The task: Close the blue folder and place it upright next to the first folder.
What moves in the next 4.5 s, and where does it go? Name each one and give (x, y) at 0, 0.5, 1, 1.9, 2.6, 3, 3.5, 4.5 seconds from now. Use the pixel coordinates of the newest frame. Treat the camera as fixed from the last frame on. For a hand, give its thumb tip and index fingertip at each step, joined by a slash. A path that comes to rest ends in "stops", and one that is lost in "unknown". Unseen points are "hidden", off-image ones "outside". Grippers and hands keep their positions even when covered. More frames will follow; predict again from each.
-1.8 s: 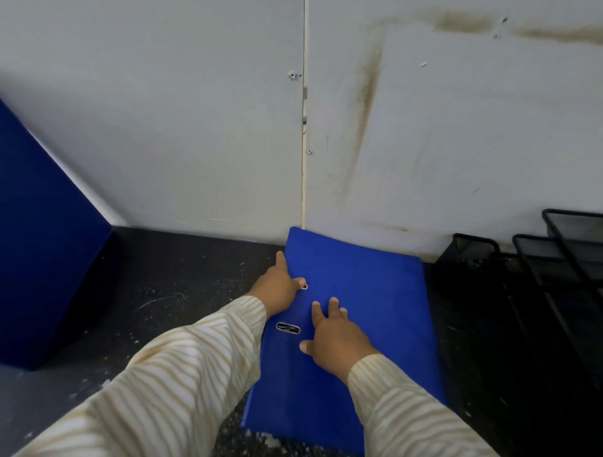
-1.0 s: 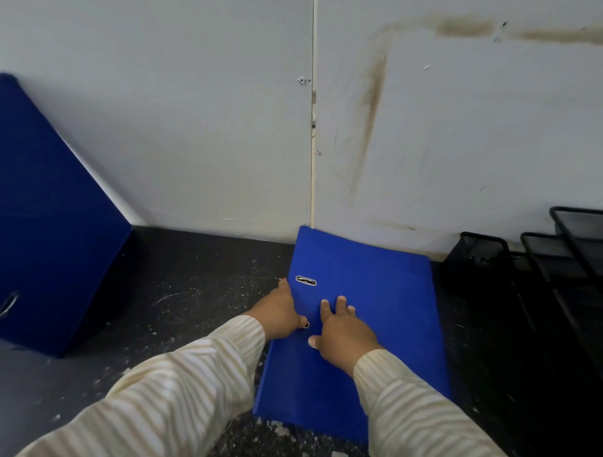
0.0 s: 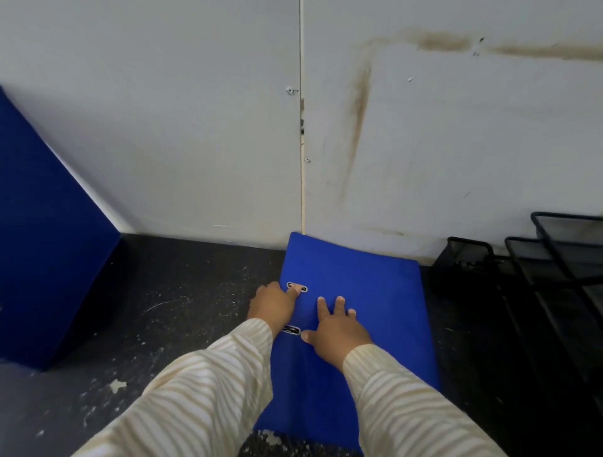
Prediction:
blue lever-arch folder with white spine label: (346, 337) (349, 337) (347, 337) (310, 343) (359, 419) (347, 439) (366, 446) (375, 437)
left hand: (296, 283)/(281, 292) (300, 306)/(284, 324) (297, 305)/(301, 317) (314, 413)/(276, 323) outside/(329, 449) outside/(321, 392) outside/(359, 415) outside/(376, 428)
right hand: (304, 329)/(323, 294) (314, 344)/(344, 322) (318, 344)/(344, 321) (274, 446)/(323, 314) outside/(335, 424) outside/(352, 412) outside/(359, 429) outside/(370, 407)

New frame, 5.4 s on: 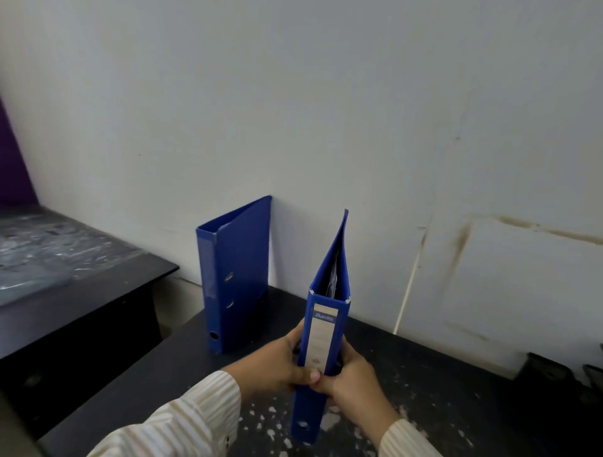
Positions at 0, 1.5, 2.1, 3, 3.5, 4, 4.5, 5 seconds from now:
blue lever-arch folder with white spine label: (324, 330) (235, 267) (226, 263) (221, 259) (230, 264) (240, 270) stops
left hand: (319, 379)/(321, 321) (212, 239)/(213, 212) (208, 240)/(210, 230) (217, 244)/(207, 234) (214, 255)/(209, 221) (212, 283)/(221, 257) stops
right hand: (305, 378)/(321, 327) (234, 267)/(243, 242) (224, 259)/(228, 249) (220, 249)/(226, 238) (222, 267)/(244, 240) (223, 297)/(246, 266) stops

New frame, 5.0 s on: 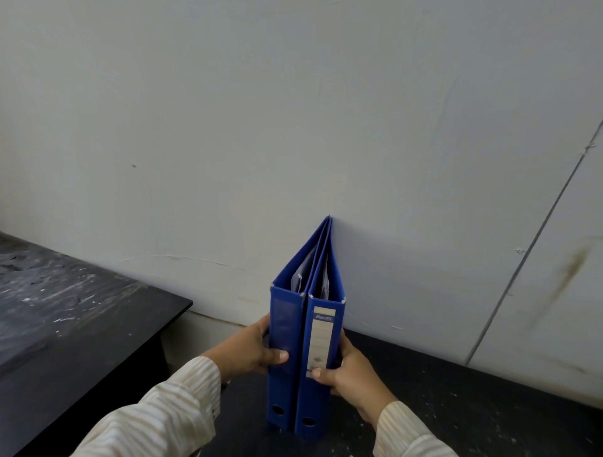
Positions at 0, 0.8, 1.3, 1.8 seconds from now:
left hand: (289, 356)/(291, 311) (296, 378)/(293, 348) (294, 379)/(290, 346) (297, 383)/(285, 343)
right hand: (312, 374)/(324, 322) (312, 384)/(323, 342) stops

